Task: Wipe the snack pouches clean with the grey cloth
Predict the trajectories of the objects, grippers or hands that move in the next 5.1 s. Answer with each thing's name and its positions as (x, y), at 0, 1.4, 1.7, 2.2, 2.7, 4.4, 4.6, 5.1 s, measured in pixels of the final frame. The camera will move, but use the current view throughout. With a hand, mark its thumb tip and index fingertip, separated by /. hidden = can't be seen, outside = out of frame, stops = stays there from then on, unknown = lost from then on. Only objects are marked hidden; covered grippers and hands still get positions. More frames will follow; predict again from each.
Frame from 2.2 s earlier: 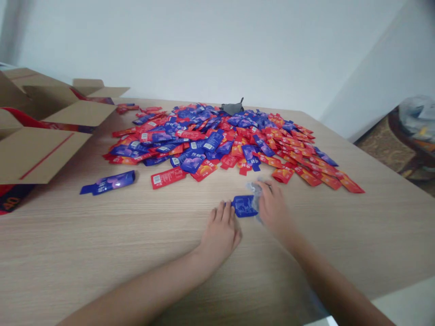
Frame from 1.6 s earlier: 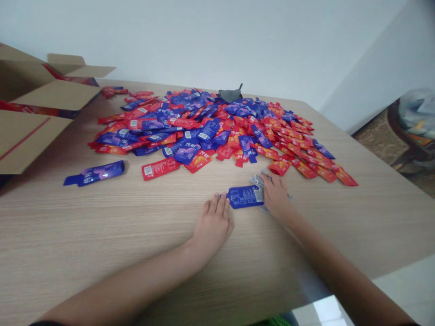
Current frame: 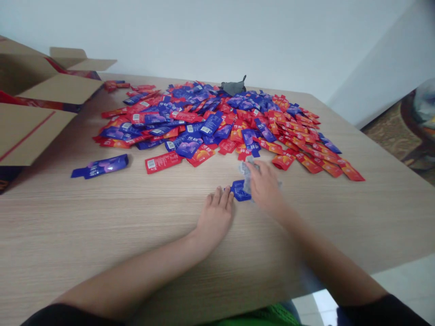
light grey cloth: (249, 175) (242, 181) (268, 178) (248, 182) (267, 181) (267, 105) stops
dark grey cloth: (233, 88) (233, 88) (233, 88) (233, 88) (233, 88) (233, 88) (228, 88) (239, 55)
purple snack pouch: (246, 189) (246, 191) (249, 190) (246, 191) (249, 188) (199, 118) (200, 116) (200, 114)
left hand: (227, 208)/(231, 195) (228, 208)/(233, 196) (227, 209)/(234, 196) (227, 209)/(233, 196) (242, 197)/(235, 180) (201, 127)/(200, 116) (202, 127)/(200, 116) (203, 124)/(199, 105)
right hand: (251, 180)/(246, 165) (248, 183)/(240, 169) (268, 182)/(264, 170) (251, 189)/(244, 177) (274, 177)/(266, 169) (254, 92)/(256, 94) (234, 88)/(240, 84) (252, 47)/(253, 46)

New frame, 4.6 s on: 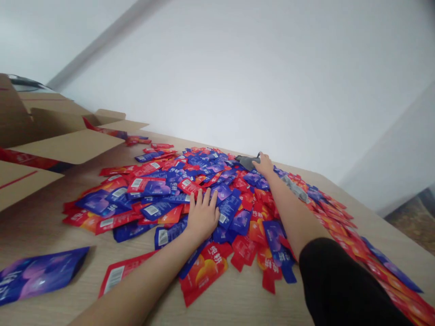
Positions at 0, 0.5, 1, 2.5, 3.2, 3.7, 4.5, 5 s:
dark grey cloth: (248, 162) (268, 143) (311, 268) outside outside outside outside outside
purple snack pouch: hidden hidden hidden (271, 256) outside outside outside outside
left hand: (218, 208)/(217, 192) (221, 207)/(220, 183) (307, 249)/(299, 222) (273, 258)/(268, 226) outside outside outside outside
right hand: (255, 164)/(261, 161) (283, 140)/(283, 138) (339, 245)/(313, 218) outside outside outside outside outside

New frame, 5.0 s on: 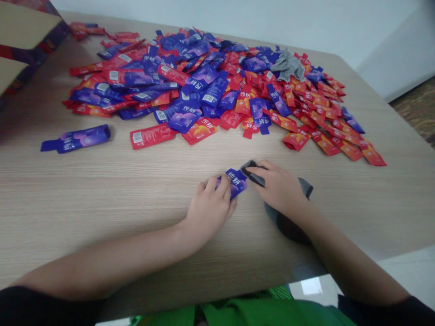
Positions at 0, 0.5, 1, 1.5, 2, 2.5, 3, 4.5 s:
dark grey cloth: (284, 204) (291, 211) (287, 214) (277, 230) (268, 240) (279, 234) (280, 225) (290, 211)
purple snack pouch: (232, 184) (229, 199) (225, 195) (229, 196) (231, 196) (238, 192) (238, 193) (242, 194)
left hand: (234, 201)/(228, 183) (224, 195)/(226, 181) (218, 208)/(209, 196) (232, 219)/(215, 187) (234, 225)/(219, 193) (236, 226)/(225, 193) (236, 225)/(227, 194) (240, 224)/(230, 192)
right hand: (253, 180)/(245, 171) (268, 183)/(263, 167) (255, 193)/(253, 182) (255, 198)/(250, 188) (248, 219)/(239, 206) (252, 202)/(247, 194) (254, 188)/(249, 181) (259, 190)/(251, 183)

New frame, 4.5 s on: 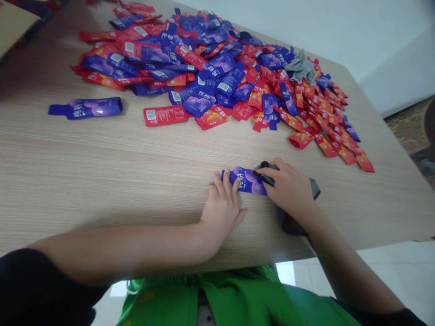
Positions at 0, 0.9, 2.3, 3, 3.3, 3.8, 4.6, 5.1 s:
dark grey cloth: (291, 199) (304, 210) (275, 187) (275, 186) (279, 187) (285, 191) (293, 198) (284, 194)
purple snack pouch: (247, 181) (250, 181) (239, 178) (239, 176) (240, 174) (245, 174) stops
left hand: (243, 208)/(236, 178) (242, 208)/(235, 178) (239, 206)/(232, 183) (237, 202)/(236, 181) stops
right hand: (264, 179)/(257, 172) (282, 180)/(275, 174) (236, 177)/(226, 171) (242, 178)/(233, 170) (248, 177)/(238, 169) (261, 175)/(253, 165) (272, 173)/(268, 166) (263, 173)/(254, 161)

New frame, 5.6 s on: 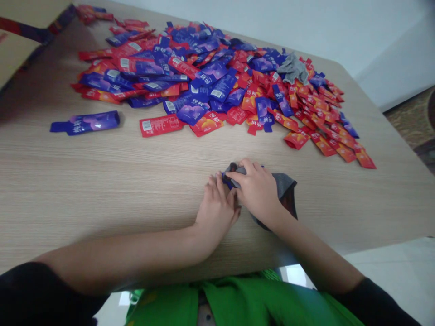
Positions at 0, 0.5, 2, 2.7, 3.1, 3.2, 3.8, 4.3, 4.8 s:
dark grey cloth: (274, 190) (278, 195) (296, 207) (275, 193) (280, 198) (282, 199) (294, 208) (296, 208) (298, 210)
purple snack pouch: (238, 179) (241, 178) (247, 177) stops
left hand: (236, 206)/(228, 186) (236, 205)/(233, 182) (236, 206)/(235, 182) (236, 205)/(227, 187) (236, 205)/(234, 181) stops
right hand: (236, 182)/(228, 176) (250, 184)/(239, 176) (274, 178)/(267, 168) (234, 184)/(226, 178) (254, 185)/(242, 177) (255, 185)/(244, 178) (269, 180)/(262, 175) (271, 179)/(266, 175) (276, 171)/(269, 163)

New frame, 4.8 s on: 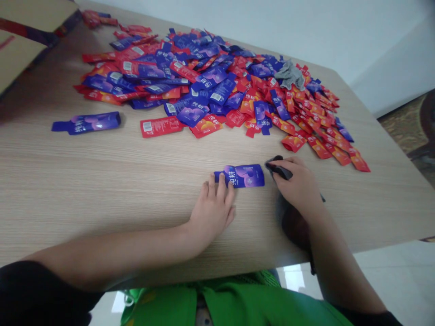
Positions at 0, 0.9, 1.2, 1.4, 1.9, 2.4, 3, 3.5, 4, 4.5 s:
dark grey cloth: (294, 210) (274, 196) (278, 199) (283, 202) (293, 208) (292, 209) (276, 198) (289, 206) (289, 205) (278, 198)
right hand: (273, 172)/(266, 165) (244, 185)/(234, 177) (255, 184)/(244, 176) (262, 184)/(251, 176) (274, 181)/(267, 175) (274, 176)/(268, 167) (250, 185)/(240, 178) (268, 181)/(262, 175) (268, 177)/(261, 169) (251, 186)/(240, 179)

